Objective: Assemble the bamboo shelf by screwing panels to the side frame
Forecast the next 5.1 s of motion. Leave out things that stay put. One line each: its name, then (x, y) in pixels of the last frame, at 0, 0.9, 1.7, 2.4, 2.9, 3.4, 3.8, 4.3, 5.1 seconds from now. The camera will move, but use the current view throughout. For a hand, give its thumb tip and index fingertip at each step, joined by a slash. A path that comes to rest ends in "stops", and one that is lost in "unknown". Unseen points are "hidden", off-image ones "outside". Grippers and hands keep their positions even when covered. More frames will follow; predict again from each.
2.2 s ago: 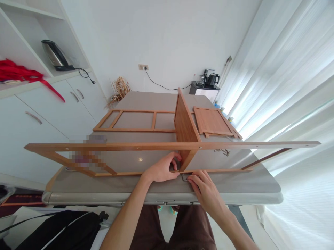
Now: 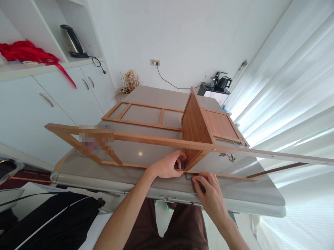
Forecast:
right hand: (196, 181)/(193, 179) (196, 184)/(191, 182) (194, 181)/(190, 178) (195, 182)/(191, 181) (195, 183)/(190, 183) (192, 183)/(187, 182) (192, 182)/(187, 182) (192, 181)/(186, 179) (193, 183)/(188, 182)

